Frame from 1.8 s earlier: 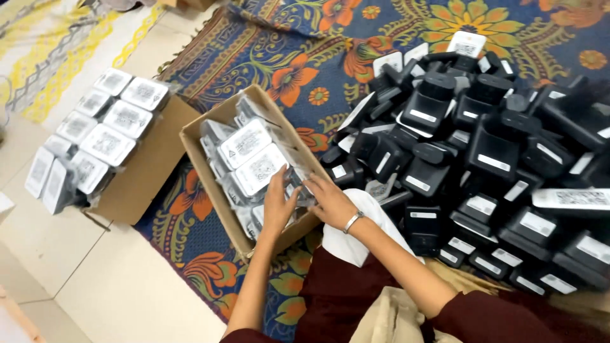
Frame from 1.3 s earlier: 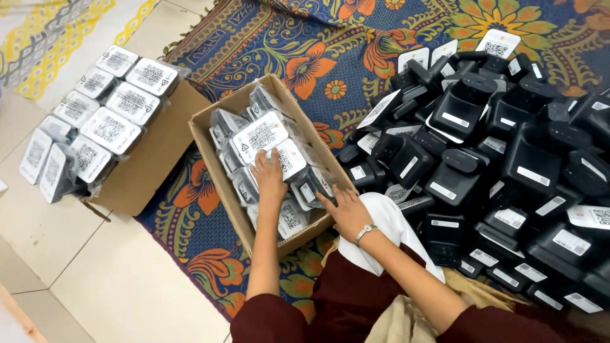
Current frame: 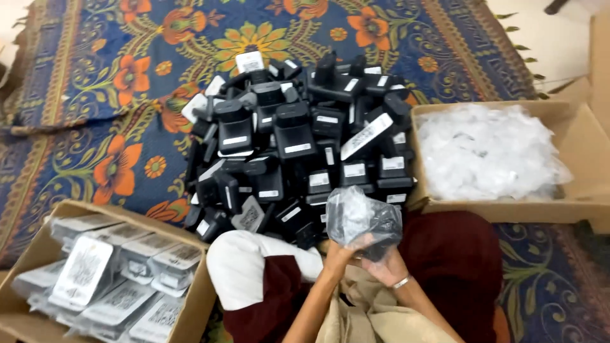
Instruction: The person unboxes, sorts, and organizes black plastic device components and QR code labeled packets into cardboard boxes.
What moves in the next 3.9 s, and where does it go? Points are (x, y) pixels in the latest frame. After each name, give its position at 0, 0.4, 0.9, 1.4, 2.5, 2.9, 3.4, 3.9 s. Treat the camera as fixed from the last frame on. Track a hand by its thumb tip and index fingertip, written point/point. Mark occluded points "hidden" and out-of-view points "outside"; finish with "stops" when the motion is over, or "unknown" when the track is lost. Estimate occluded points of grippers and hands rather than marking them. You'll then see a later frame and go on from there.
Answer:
black QR code device: (366, 225) (369, 217) (358, 220) (386, 204) (376, 204) (376, 219) (347, 194) (367, 129)
clear plastic bag: (362, 221) (362, 215) (350, 217) (372, 203) (368, 205) (369, 222) (403, 186) (439, 167)
left hand: (363, 236)/(357, 218) (354, 235)/(339, 196) (310, 210)/(324, 208) (294, 199)/(308, 196) (340, 211)/(341, 203) (358, 224)/(359, 220) (328, 192)/(335, 194) (345, 135)/(353, 137)
right hand: (383, 234)/(359, 230) (399, 222)/(381, 218) (398, 220)/(382, 215) (422, 215)/(408, 205) (412, 205)/(399, 198) (411, 202)/(391, 203) (470, 178)/(454, 181) (479, 194)/(492, 174)

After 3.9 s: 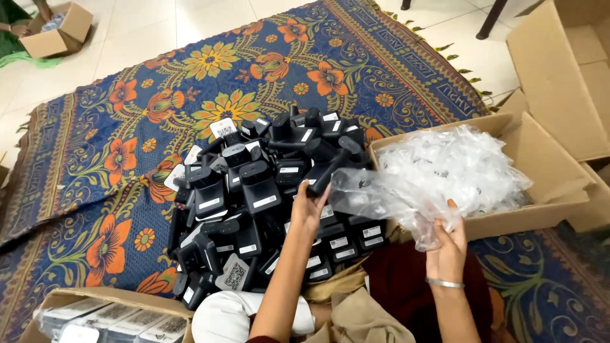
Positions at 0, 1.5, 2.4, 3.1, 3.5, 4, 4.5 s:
black QR code device: (326, 171) (306, 194) stops
clear plastic bag: (396, 200) (420, 215) (397, 218) (402, 220) hidden hidden hidden
left hand: (306, 180)/(316, 180) (415, 208)/(425, 166) (404, 229)/(403, 204) (388, 217)/(406, 206) (339, 188)/(328, 163) (342, 183)/(338, 165) (319, 195)/(312, 176)
right hand: (437, 222)/(447, 201) (428, 211)/(438, 195) (412, 228)/(418, 209) (411, 218)/(417, 210) (361, 199)/(368, 172) (341, 200)/(338, 171) (320, 209)/(316, 183)

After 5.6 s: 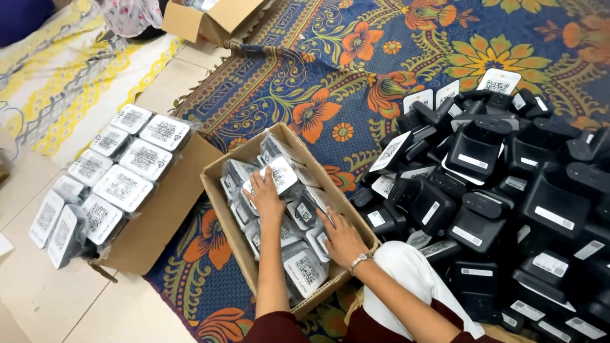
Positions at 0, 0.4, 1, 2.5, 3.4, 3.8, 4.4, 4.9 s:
black QR code device: (273, 181) (292, 199) outside outside outside outside outside (539, 306)
clear plastic bag: (273, 181) (293, 199) outside outside outside outside outside outside
left hand: (280, 202)/(268, 167) (306, 209)/(277, 194) outside/(559, 280) outside outside/(573, 336) outside/(555, 328) (527, 327)/(529, 312) (494, 289)/(487, 293)
right hand: (325, 242)/(320, 209) (325, 227)/(327, 205) (576, 333)/(546, 305) outside outside outside outside outside

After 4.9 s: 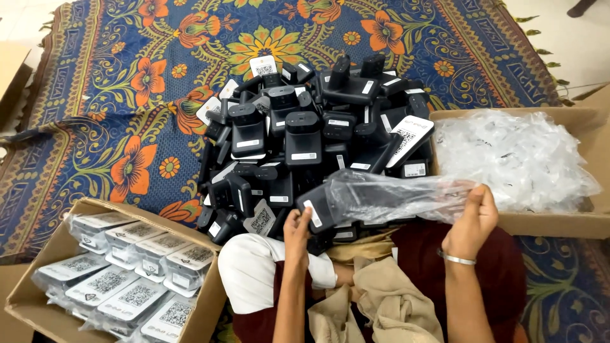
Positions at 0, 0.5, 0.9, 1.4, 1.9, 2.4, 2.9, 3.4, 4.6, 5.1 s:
black QR code device: (332, 204) (217, 151) (225, 151) (205, 149) stops
clear plastic bag: (400, 198) (325, 212) (326, 212) (352, 198) (449, 208) (441, 208) (446, 197) hidden hidden hidden
left hand: (311, 211)/(312, 216) (212, 174)/(219, 168) (222, 161)/(232, 152) (248, 162)/(241, 160) (452, 177)/(457, 174) (443, 200)/(445, 198) (438, 195)/(436, 196) (451, 195)/(448, 192) (157, 296)/(146, 291) (186, 256)/(160, 270)
right hand: (478, 186)/(457, 188) (387, 193)/(372, 192) (390, 189)/(375, 188) (411, 190)/(403, 184) (451, 212)/(460, 182) (445, 205)/(443, 206) (435, 202)/(432, 201) (461, 198)/(456, 187) (171, 298)/(152, 284) (188, 288)/(176, 251)

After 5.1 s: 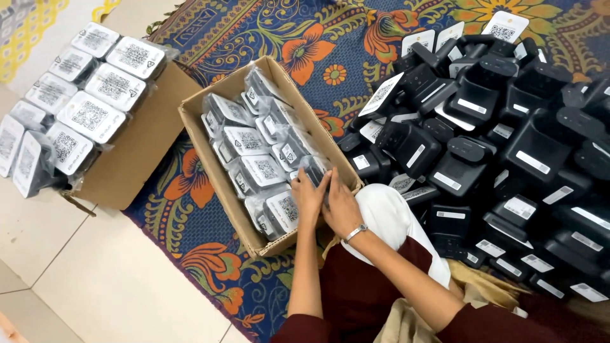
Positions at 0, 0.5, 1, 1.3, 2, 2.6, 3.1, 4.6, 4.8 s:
black QR code device: (313, 173) (315, 165) (459, 213) (501, 244) (486, 235) (498, 263) (521, 263) outside outside
clear plastic bag: (313, 173) (313, 164) (450, 213) (500, 252) (476, 240) (474, 255) (440, 208) (482, 201) (479, 237)
left hand: (330, 173)/(299, 167) (329, 168)/(301, 160) (449, 201)/(449, 187) (507, 223)/(511, 214) (477, 209)/(481, 214) (494, 228)/(478, 239) (449, 186)/(461, 195) (446, 198)/(457, 194) (482, 211)/(492, 209)
right hand: (324, 202)/(337, 167) (339, 211)/(353, 171) (543, 253)/(523, 236) (609, 319)/outside (563, 301)/(554, 290) (558, 305)/(541, 273) (574, 303)/(556, 279) (603, 215)/(609, 181) (552, 282)/(560, 225)

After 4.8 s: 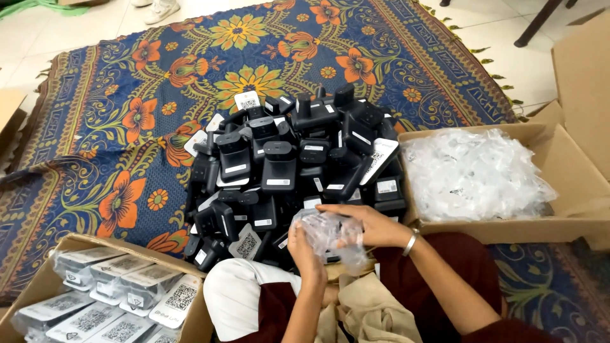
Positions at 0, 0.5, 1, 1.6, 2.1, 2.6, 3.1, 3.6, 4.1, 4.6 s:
clear plastic bag: (330, 236) (415, 214) (433, 215) (423, 211) (434, 212) hidden hidden hidden hidden hidden
left hand: (299, 224)/(306, 217) (402, 212)/(402, 199) (431, 214)/(432, 206) (429, 219)/(420, 216) (437, 221)/(424, 217) (411, 229)/(422, 214) (199, 252)/(192, 239) (146, 293)/(122, 298) (181, 267)/(124, 267) (172, 286)/(126, 293)
right hand: (337, 247)/(318, 207) (422, 212)/(422, 200) (436, 213)/(445, 222) (423, 222)/(421, 223) (440, 209)/(444, 213) (416, 216)/(428, 197) (221, 265)/(209, 249) (181, 319)/(182, 306) (183, 314)/(188, 306) (184, 332)/(183, 319)

